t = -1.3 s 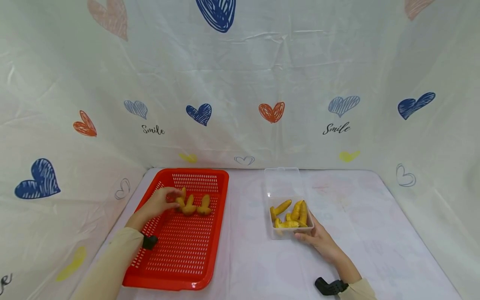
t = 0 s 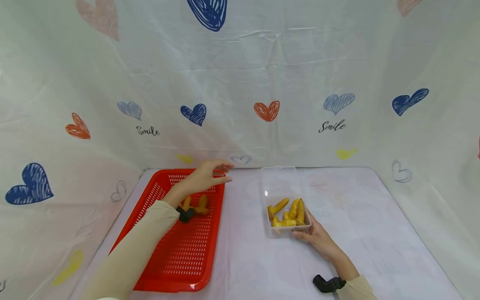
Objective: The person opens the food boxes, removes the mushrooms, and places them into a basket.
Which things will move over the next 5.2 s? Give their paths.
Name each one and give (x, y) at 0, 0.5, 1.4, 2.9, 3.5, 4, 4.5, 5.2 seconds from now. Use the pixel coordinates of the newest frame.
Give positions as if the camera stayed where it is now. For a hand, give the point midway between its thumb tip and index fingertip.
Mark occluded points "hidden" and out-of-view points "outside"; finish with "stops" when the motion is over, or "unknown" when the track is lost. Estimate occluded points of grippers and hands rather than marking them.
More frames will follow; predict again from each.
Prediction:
yellow mushroom: (283, 223) (283, 223) (283, 223) (286, 220) (287, 211) (269, 196) (232, 192) (200, 208)
left hand: (230, 175) (266, 191) (291, 224) (292, 221) (294, 206) (274, 189) (235, 184) (201, 200)

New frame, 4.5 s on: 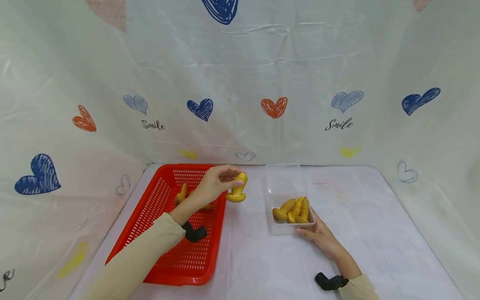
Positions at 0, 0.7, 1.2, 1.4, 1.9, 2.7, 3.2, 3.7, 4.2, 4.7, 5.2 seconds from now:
yellow mushroom: (238, 188) (205, 204) (204, 216) (203, 220) (202, 221) (207, 218) stops
left hand: (240, 180) (206, 195) (205, 208) (206, 213) (204, 213) (212, 189) (243, 177) (278, 189) (296, 198) (303, 202) (306, 205)

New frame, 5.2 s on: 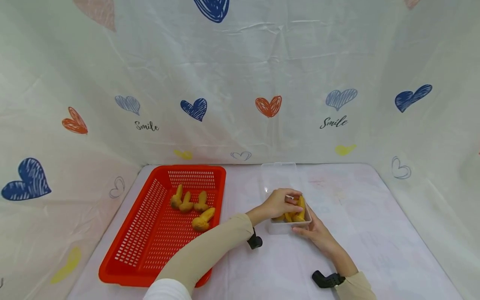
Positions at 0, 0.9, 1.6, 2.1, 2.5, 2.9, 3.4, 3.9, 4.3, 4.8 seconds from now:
yellow mushroom: (301, 209) (300, 209) (301, 197) (281, 184) (250, 181) (221, 186) (189, 199) (179, 210) (179, 219) (181, 224)
left hand: (302, 204) (303, 206) (300, 191) (280, 178) (249, 174) (219, 178) (185, 192) (177, 206) (180, 213) (180, 219)

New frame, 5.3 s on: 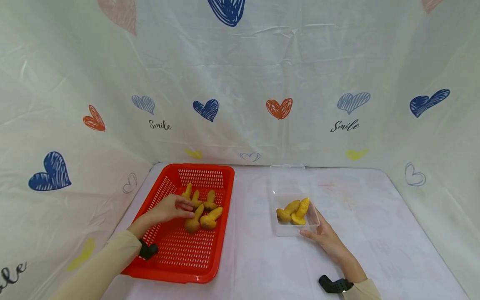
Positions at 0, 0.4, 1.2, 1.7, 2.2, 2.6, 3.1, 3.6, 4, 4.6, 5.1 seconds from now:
left hand: (190, 213) (195, 193) (237, 178) (271, 190) (285, 197) (291, 200) (301, 206) (305, 207) (306, 208) (307, 209) (309, 211)

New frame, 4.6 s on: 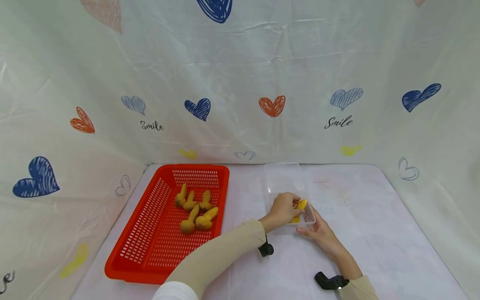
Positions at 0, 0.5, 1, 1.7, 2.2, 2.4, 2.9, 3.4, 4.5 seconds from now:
yellow mushroom: (299, 211) (299, 211) (300, 207) (285, 188) (260, 183) (247, 183) (213, 186) (188, 196) (175, 214)
left hand: (302, 207) (304, 208) (306, 202) (288, 181) (262, 174) (249, 173) (213, 177) (188, 187) (175, 208)

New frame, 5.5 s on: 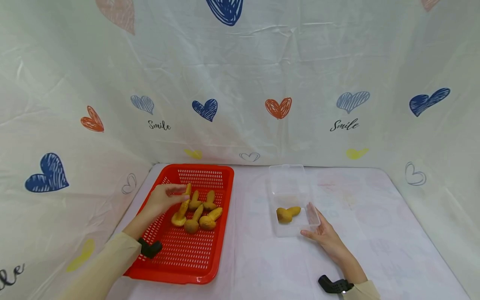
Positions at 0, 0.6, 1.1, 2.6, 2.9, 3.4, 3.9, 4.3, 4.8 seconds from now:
yellow mushroom: (287, 214) (287, 214) (287, 214) (291, 214) (291, 214) (292, 214) (294, 217) stops
left hand: (184, 193) (223, 178) (267, 186) (300, 212) (301, 211) (302, 215) (301, 216) (301, 222) (304, 221)

